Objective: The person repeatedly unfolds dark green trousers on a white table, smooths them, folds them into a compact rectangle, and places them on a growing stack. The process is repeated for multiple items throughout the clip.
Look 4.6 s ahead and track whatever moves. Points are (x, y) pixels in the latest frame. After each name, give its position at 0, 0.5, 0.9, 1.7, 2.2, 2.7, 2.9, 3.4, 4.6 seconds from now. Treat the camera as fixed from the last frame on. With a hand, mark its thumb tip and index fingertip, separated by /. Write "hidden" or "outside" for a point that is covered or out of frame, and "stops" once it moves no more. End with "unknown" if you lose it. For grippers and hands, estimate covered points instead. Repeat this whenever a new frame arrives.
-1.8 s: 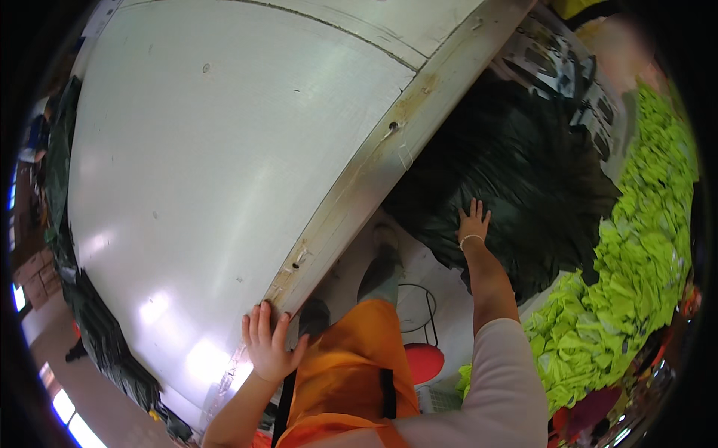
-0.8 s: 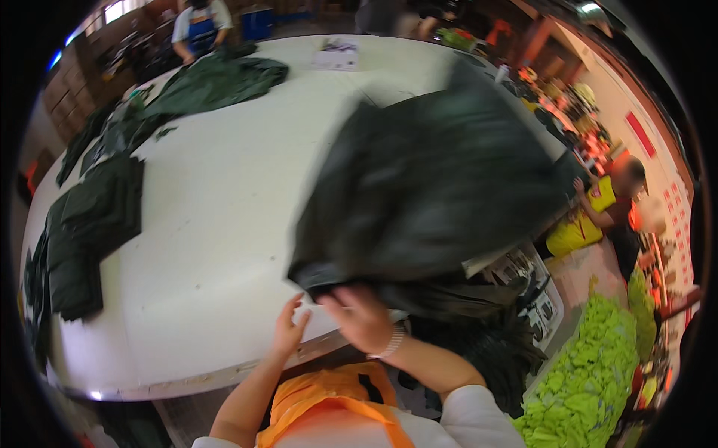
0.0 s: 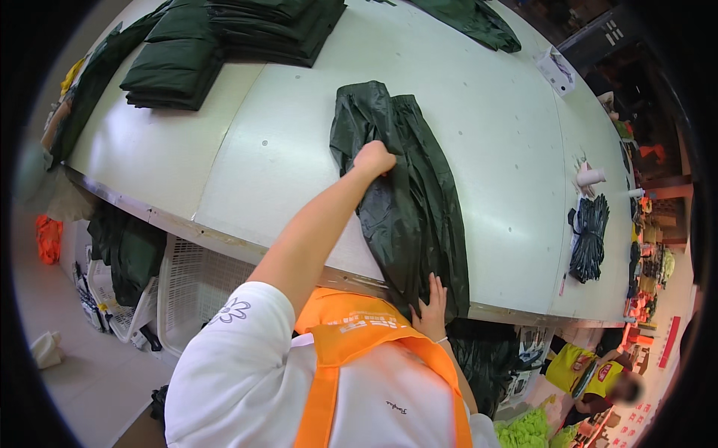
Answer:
dark green trousers: (406, 196) (347, 214) (367, 188) (394, 226) (397, 211) (412, 231) (417, 238) (438, 177) (362, 188)
left hand: (390, 159)/(381, 163) (264, 191)/(280, 185) (191, 181)/(212, 163) (299, 192)/(285, 157) (297, 181)/(274, 151) (284, 181)/(268, 143) (298, 202)/(279, 161) (293, 200)/(279, 164) (201, 230)/(207, 241)
right hand: (418, 309)/(424, 283) (465, 315)/(465, 296) (590, 244)/(584, 210) (487, 253)/(498, 229) (468, 331)/(475, 319) (496, 323)/(502, 327) (493, 327)/(492, 334) (619, 228)/(617, 229) (455, 332)/(456, 323)

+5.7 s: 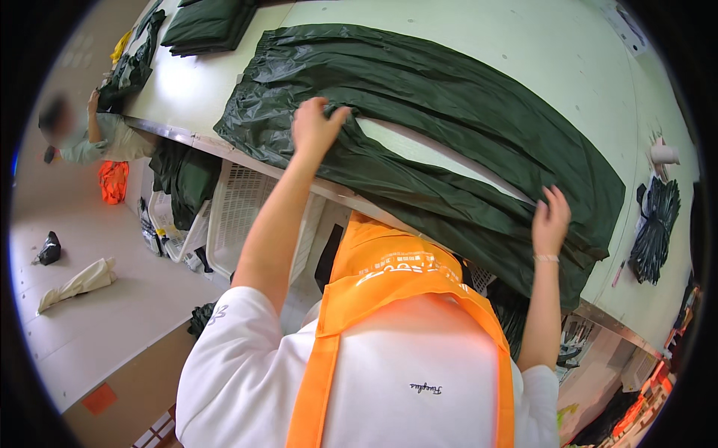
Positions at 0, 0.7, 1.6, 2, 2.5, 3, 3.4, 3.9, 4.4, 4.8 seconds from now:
dark green trousers: (421, 112) (411, 119) (494, 167) (507, 162) (484, 153) (531, 163) (440, 133) (423, 130) (426, 129) (525, 164)
left hand: (338, 113)/(320, 104) (351, 137)/(352, 132) (235, 156)/(245, 163) (265, 129)/(272, 135) (245, 145)/(257, 145) (218, 110)/(231, 105) (220, 120)/(230, 113) (230, 136)/(243, 118) (230, 119)/(240, 112) (191, 77)/(194, 81)
right hand: (544, 206)/(549, 192) (369, 131)/(367, 125) (581, 272)/(592, 276) (586, 234)/(603, 244) (593, 259)/(596, 263) (656, 302)/(653, 292) (620, 333)/(617, 325) (562, 295)/(566, 308) (535, 331)/(535, 334) (647, 334)/(649, 325)

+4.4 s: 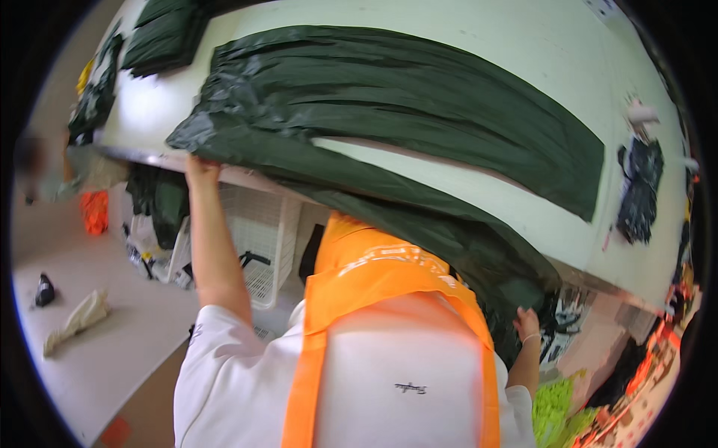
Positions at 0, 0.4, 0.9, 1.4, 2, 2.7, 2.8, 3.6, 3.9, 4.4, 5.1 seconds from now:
dark green trousers: (387, 123) (508, 161) (606, 125) (531, 113) (606, 122) (410, 120) (411, 121) (299, 42) (309, 30) (412, 33) (430, 22)
left hand: (194, 141)/(203, 131) (150, 105)/(154, 109) (174, 44)/(181, 40) (306, 120)/(288, 91) (287, 119)/(280, 92) (310, 155)/(302, 116) (296, 146)/(287, 110) (224, 43)/(229, 48) (233, 53)/(245, 64) (233, 61)/(234, 59) (234, 52)/(228, 45)
right hand: (525, 307)/(526, 310) (640, 301)/(641, 292) (657, 173)/(654, 175) (597, 196)/(594, 199) (636, 164)/(631, 167) (590, 209)/(602, 210) (590, 198)/(602, 197) (398, 62)/(402, 58) (387, 56)/(393, 33) (361, 58)/(368, 49) (338, 27)/(347, 22)

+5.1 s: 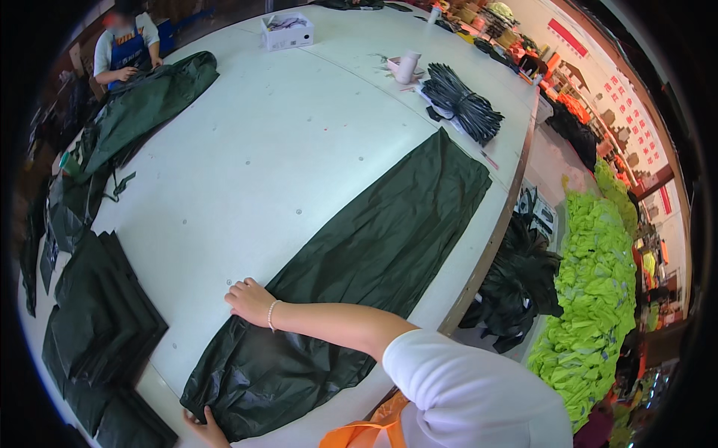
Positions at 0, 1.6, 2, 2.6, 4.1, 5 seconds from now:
dark green trousers: (342, 280) (424, 205) stops
small white garment tag: hidden (537, 302) (537, 302) (537, 302) (537, 302) (521, 299)
right hand: (236, 315)/(234, 305) (516, 321)/(520, 311) (510, 315)/(509, 306) (503, 318)/(501, 311) (516, 319)/(514, 317) (511, 302)/(513, 303)

